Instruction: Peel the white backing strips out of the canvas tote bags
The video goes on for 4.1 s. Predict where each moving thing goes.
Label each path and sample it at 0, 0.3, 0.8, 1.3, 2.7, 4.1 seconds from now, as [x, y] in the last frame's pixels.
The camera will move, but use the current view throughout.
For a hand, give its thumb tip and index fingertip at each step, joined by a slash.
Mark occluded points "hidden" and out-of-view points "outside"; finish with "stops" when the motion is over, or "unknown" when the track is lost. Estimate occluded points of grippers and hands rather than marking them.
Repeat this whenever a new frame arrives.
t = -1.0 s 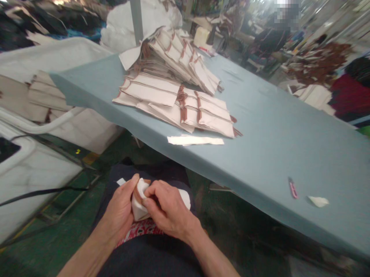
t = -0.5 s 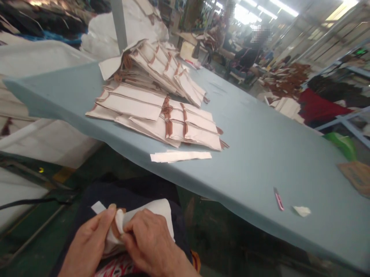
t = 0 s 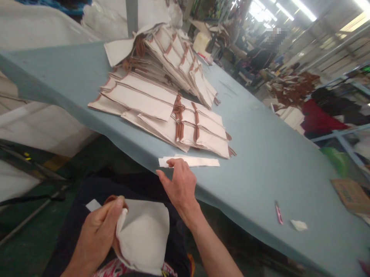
cream canvas bag with brown trim: [142, 233] [141, 230] [152, 219] [155, 201] [153, 203] [183, 211]
stack of white strips: [190, 162] [193, 162] [194, 162] [199, 161] [191, 159] [191, 161]
white strip: hidden hidden hidden hidden [191, 154] [202, 164]
left hand: [121, 201]/[121, 222] [127, 200]/[123, 222] [161, 174]/[160, 170] [168, 167]/[166, 158] [173, 170]/[171, 161] [199, 176]/[188, 184]
right hand: [160, 169]/[165, 166] [166, 160]/[166, 164] [173, 157]/[173, 169] [174, 155]/[178, 166] [200, 149]/[192, 156] [216, 163]/[208, 167]

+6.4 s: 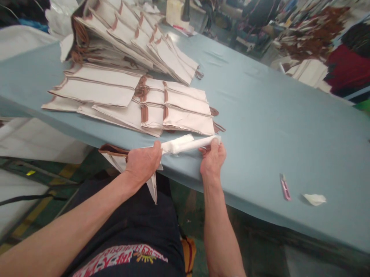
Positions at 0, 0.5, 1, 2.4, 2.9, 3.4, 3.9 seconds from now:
cream canvas bag with brown trim: [139, 175] [145, 175] [149, 185] outside outside outside [84, 237]
stack of white strips: [171, 145] [170, 144] [170, 143] [158, 151] stops
white strip: [194, 144] [235, 137] [239, 142] [25, 241] [27, 238] [70, 216] [167, 206]
left hand: [159, 149]/[155, 151] [160, 148]/[154, 150] [160, 150]/[159, 152] [2, 239]/[46, 217] [16, 237]/[60, 223] [36, 243]/[72, 231] [129, 268]/[134, 267]
right hand: [215, 135]/[211, 140] [260, 130]/[260, 133] [260, 121]/[258, 128] unknown

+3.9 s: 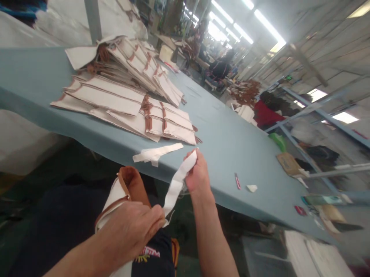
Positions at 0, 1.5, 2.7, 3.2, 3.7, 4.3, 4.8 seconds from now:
cream canvas bag with brown trim: [120, 204] [170, 194] [146, 215] [117, 235] [89, 249] [99, 251] [70, 255]
white strip: [178, 181] hidden [184, 142] [134, 177] [89, 195] [81, 202] [78, 236]
white strip: [173, 196] [197, 159] [186, 166] stops
left hand: [161, 214]/[157, 224] [184, 166]/[180, 172] [178, 185]/[177, 180] [123, 169]/[135, 172] [104, 198]/[119, 196] [102, 211]/[97, 236] outside/[32, 265]

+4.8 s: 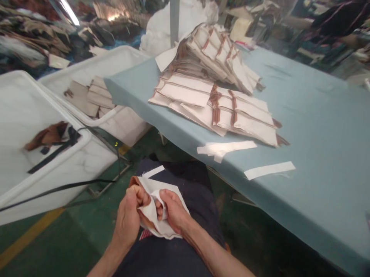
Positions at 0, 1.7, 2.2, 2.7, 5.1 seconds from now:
cream canvas bag with brown trim: [157, 209] [154, 207] [158, 201] [163, 197] [161, 200]
white strip: [160, 198] [168, 195] [170, 190] [175, 187] [171, 198]
right hand: [160, 188]/[160, 200] [163, 192]/[172, 204] [165, 188]/[173, 197] [169, 184]/[177, 194] [176, 206]/[178, 223]

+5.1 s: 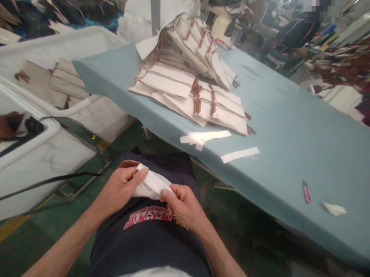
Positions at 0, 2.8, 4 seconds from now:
cream canvas bag with brown trim: [145, 185] [147, 219] [151, 210]
white strip: [155, 182] [142, 233] [144, 224]
left hand: [149, 170]/[140, 188] [143, 198]/[146, 209] [136, 192]/[151, 191]
right hand: [159, 189]/[162, 206] [148, 197]/[157, 206] [139, 174]/[161, 193]

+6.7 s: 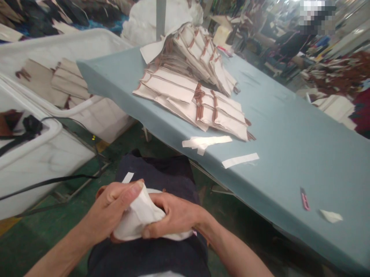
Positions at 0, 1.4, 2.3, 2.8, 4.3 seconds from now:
cream canvas bag with brown trim: [142, 217] [162, 179] [156, 185] [149, 183] [152, 190]
white strip: [143, 208] [164, 186] [156, 182] [158, 182] [162, 184]
left hand: [145, 186]/[137, 216] [150, 180]/[150, 200] [138, 178]/[135, 203] [142, 175]/[138, 195] [137, 175]/[136, 194]
right hand: [130, 255]/[137, 224] [161, 185]/[144, 183] [185, 174]/[168, 203] [171, 188]/[176, 186] [186, 181]/[189, 198]

